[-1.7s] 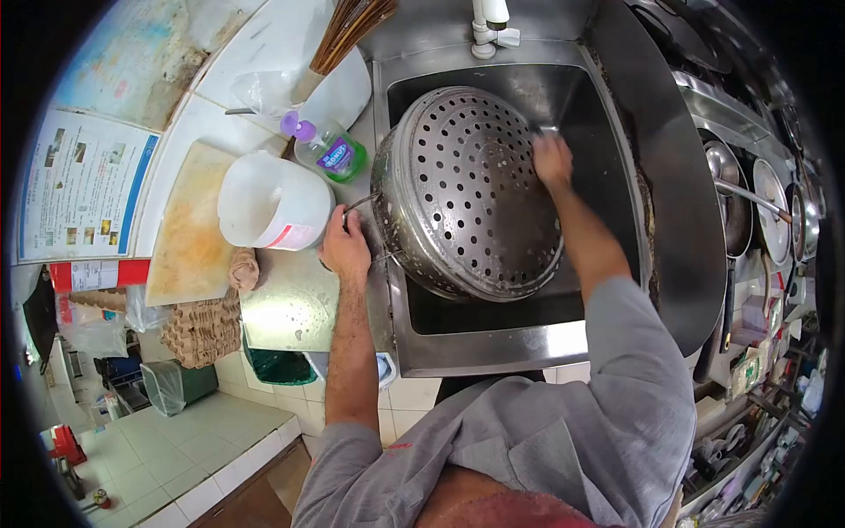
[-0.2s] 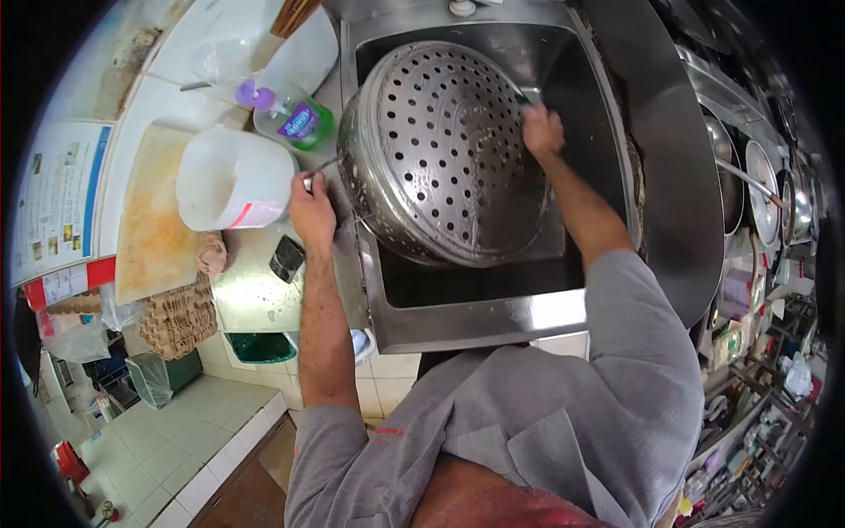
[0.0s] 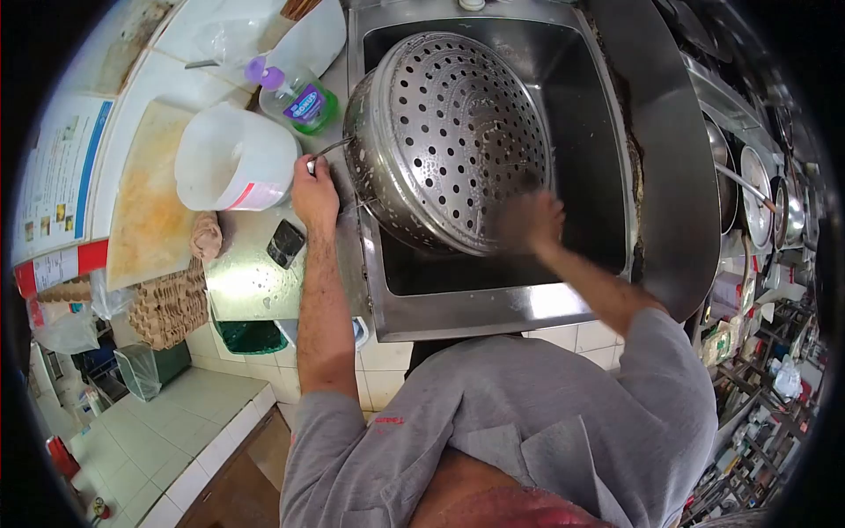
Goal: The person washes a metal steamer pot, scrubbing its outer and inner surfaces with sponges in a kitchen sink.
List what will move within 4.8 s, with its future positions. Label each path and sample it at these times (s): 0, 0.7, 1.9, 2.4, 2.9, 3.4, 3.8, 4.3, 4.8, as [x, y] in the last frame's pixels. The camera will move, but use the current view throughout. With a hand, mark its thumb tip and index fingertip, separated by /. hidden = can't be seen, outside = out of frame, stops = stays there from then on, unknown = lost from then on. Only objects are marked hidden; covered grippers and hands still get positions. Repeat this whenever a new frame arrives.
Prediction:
perforated metal steamer pot: [446, 143] [425, 157] [377, 195] [444, 144] [437, 149] [437, 150] [435, 144] [438, 150] [404, 174]
blue and white sponge: [518, 218] [419, 153] [257, 144] [508, 110] [477, 98] hidden hidden hidden [434, 174]
small black scouring pad: [285, 243] [285, 243] [245, 231] hidden hidden hidden hidden hidden hidden
large black scouring pad: hidden [418, 129] [311, 246] stops
left hand: [321, 158]/[310, 156] [319, 176]/[298, 162] [250, 249]/[244, 229] [326, 183]/[310, 169] [416, 527]/[428, 521] outside/[307, 526] outside/[300, 521] outside/[299, 514] [309, 520]/[312, 486]
right hand: [516, 194]/[529, 188] [415, 153]/[417, 130] [260, 150]/[258, 100] [510, 100]/[520, 91] [475, 87]/[484, 74] [471, 98]/[480, 85] [478, 94]/[485, 86] [477, 98]/[483, 88] [438, 165]/[441, 138]

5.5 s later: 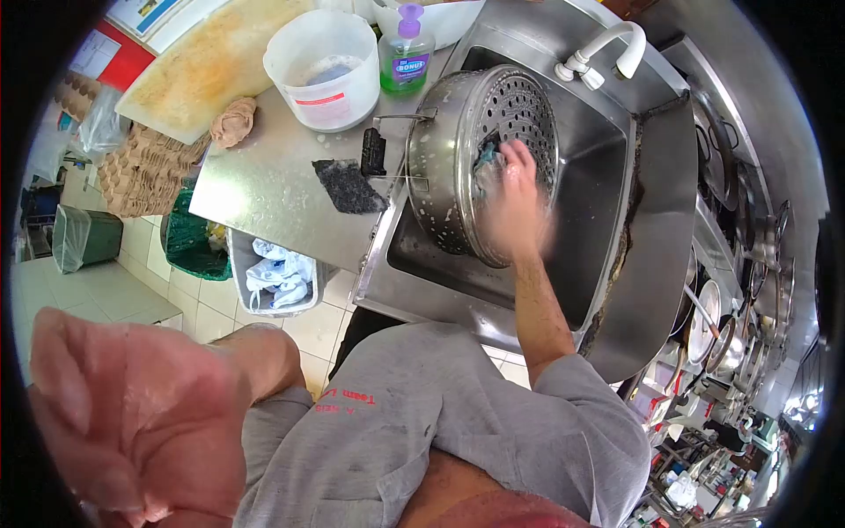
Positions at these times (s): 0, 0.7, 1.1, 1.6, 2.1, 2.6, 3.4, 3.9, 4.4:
perforated metal steamer pot: [481, 164] [528, 184] [528, 184] [494, 158] [499, 147] stops
blue and white sponge: [491, 172] [525, 196] [525, 196] [538, 151] [488, 137] [498, 75] [553, 106] [478, 138] [578, 117]
small black scouring pad: [490, 144] [525, 162] [525, 162] hidden hidden hidden hidden hidden hidden

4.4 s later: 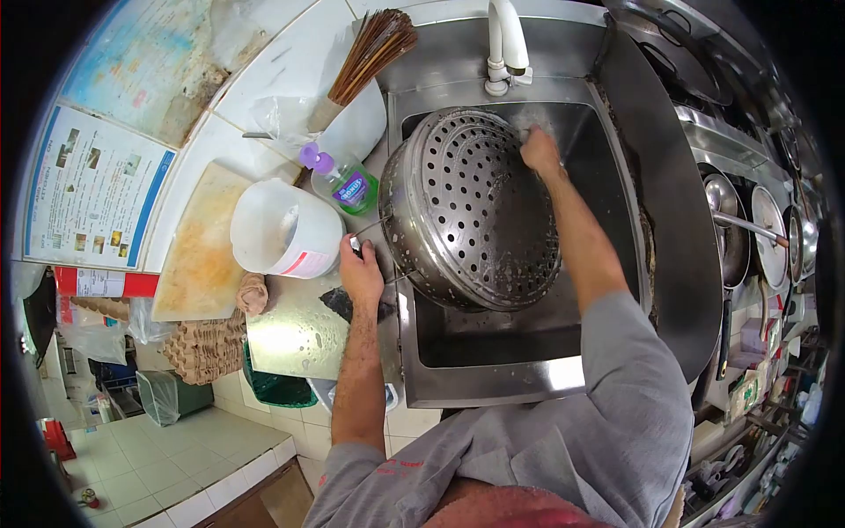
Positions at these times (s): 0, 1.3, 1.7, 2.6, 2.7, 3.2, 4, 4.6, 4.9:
perforated metal steamer pot: [470, 209] [475, 211] [484, 214] [484, 213] [485, 216] [483, 216] [455, 223] [454, 232] [461, 220]
blue and white sponge: [529, 127] [554, 195] [480, 290] [453, 226] [561, 217] [554, 208] [442, 266] [455, 263] [548, 163]
left hand: [366, 242]/[350, 235] [368, 241]/[354, 234] [373, 232]/[363, 223] [367, 225]/[356, 217] [364, 224]/[353, 217] [360, 222]/[349, 216] [362, 231]/[354, 227] [361, 234]/[357, 232] [362, 229]/[357, 224]
right hand: [527, 141]/[530, 133] [563, 203]/[545, 176] [489, 298]/[473, 272] [462, 225]/[470, 191] [549, 212]/[556, 205] [535, 198]/[543, 200] [449, 266]/[445, 229] [465, 265]/[463, 229] [542, 165]/[542, 155]

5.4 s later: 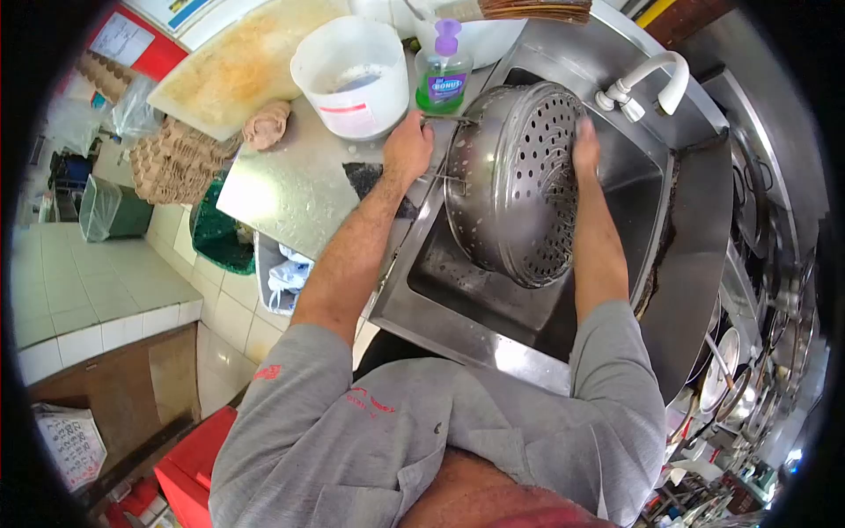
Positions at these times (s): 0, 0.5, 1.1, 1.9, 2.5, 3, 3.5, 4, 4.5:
perforated metal steamer pot: [515, 183] [538, 207] [575, 264] [555, 248] [582, 272] [560, 243] [583, 262] [595, 280] [608, 287]
blue and white sponge: [581, 128] [541, 211] [622, 288] [629, 244] [647, 274] [646, 220] [648, 244] [646, 263] [601, 319]
left hand: [429, 126]/[419, 116] [456, 153]/[450, 151] [486, 270]/[481, 262] [462, 295]/[461, 276] [604, 232]/[583, 227] [521, 241]/[506, 246] [582, 234]/[565, 232] [578, 297]/[572, 286] [605, 281]/[619, 266]
right hand: [585, 124]/[581, 122] [508, 219]/[552, 189] [612, 278]/[618, 270] [615, 237]/[622, 234] [641, 263]/[644, 261] [637, 218]/[640, 216] [643, 239]/[639, 238] [645, 257]/[645, 254] [599, 308]/[607, 308]

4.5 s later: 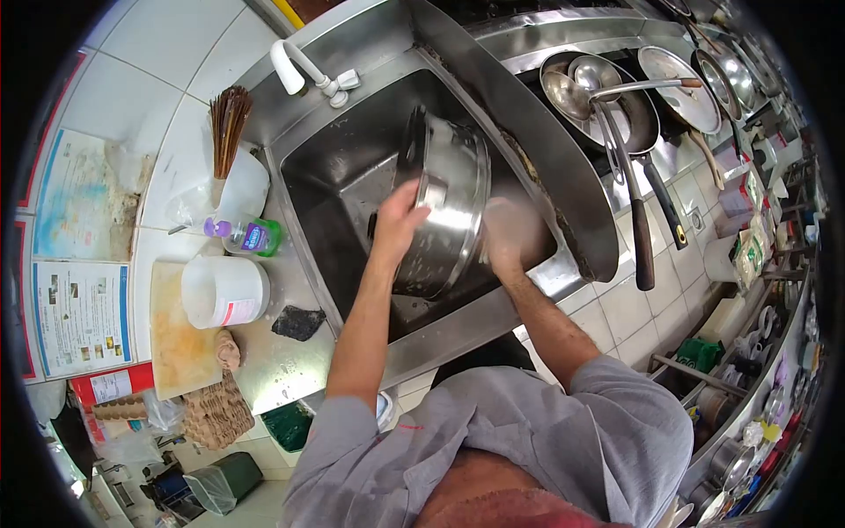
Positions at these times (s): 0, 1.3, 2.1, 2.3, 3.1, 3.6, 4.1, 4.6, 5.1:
perforated metal steamer pot: [442, 205] [343, 227] [405, 215] [385, 216] [390, 214] [423, 197] [389, 194] [370, 205] [363, 211]
blue and white sponge: [496, 215] [359, 140] [446, 112] [435, 215] [407, 105] [480, 196] [447, 235] [400, 121] [385, 114]
left hand: [430, 208]/[431, 183] [323, 240]/[318, 239] [369, 225]/[380, 236] [348, 203]/[357, 210] [357, 211]/[365, 218] [397, 144]/[397, 137] [378, 251]/[380, 253] [347, 244]/[328, 231] [334, 243]/[317, 231]
right hand: [483, 212]/[489, 204] [348, 155]/[357, 144] [436, 118]/[440, 114] [423, 219]/[425, 203] [403, 116]/[405, 115] [467, 192]/[470, 184] [432, 232]/[438, 224] [385, 123]/[388, 125] [379, 122]/[384, 120]

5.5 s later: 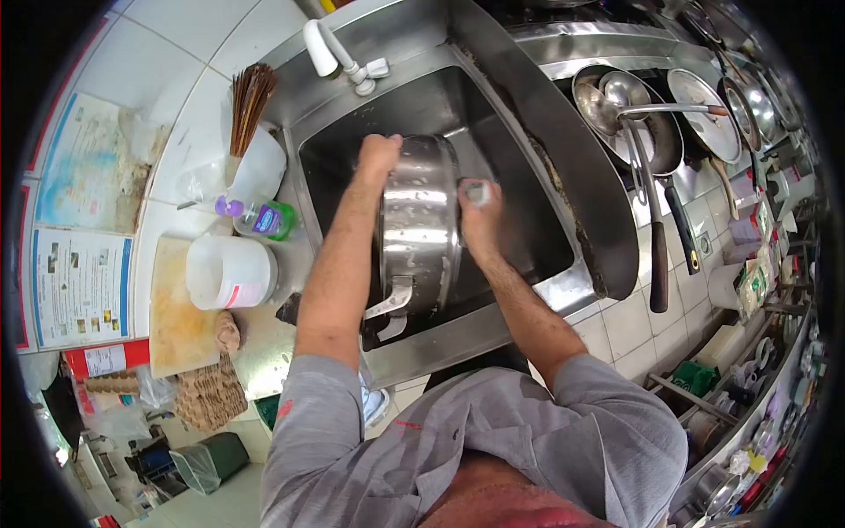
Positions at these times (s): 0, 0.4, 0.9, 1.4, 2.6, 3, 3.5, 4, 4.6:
perforated metal steamer pot: [417, 231] [426, 218] [412, 221] [416, 221] [359, 237] [356, 234] [370, 232] [432, 212] [419, 218]
blue and white sponge: [477, 194] [480, 116] [446, 113] [447, 120] [379, 171] [404, 219] [383, 136] [483, 196] [462, 194]
left hand: [400, 134]/[390, 150] [396, 224]/[398, 229] [373, 185]/[377, 200] [380, 193]/[383, 203] [372, 311]/[357, 303] [369, 307]/[354, 299] [352, 255]/[343, 246] [406, 169]/[407, 176] [387, 216]/[386, 224]
right hand: [457, 191]/[463, 184] [477, 122]/[481, 120] [443, 120]/[444, 118] [444, 135]/[449, 132] [366, 177]/[372, 163] [388, 219]/[390, 208] [377, 144]/[382, 140] [472, 190]/[480, 186] [459, 199]/[462, 188]

